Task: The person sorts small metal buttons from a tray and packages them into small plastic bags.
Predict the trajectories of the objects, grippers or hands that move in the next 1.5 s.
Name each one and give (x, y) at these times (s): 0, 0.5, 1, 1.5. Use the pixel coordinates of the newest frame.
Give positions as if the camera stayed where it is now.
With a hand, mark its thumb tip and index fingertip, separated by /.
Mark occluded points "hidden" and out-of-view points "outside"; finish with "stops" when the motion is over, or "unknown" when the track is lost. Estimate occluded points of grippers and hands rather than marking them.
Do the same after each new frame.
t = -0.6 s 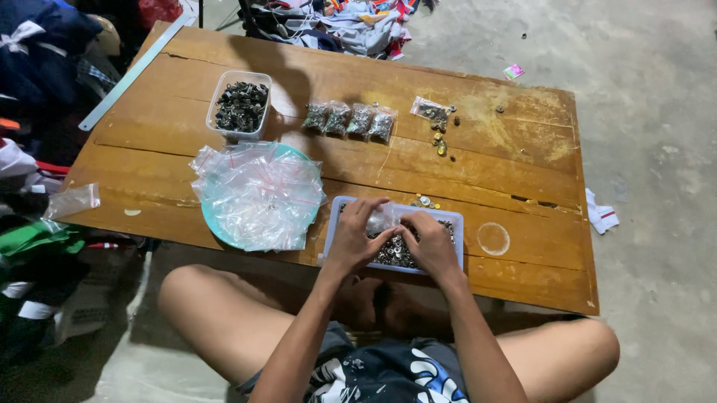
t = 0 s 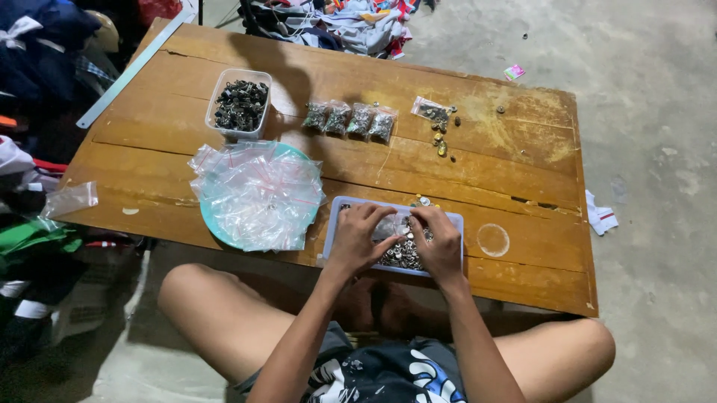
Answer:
right hand: (411, 217)/(409, 211) (409, 219)/(404, 212) (415, 221)/(408, 215) (392, 243)/(394, 237)

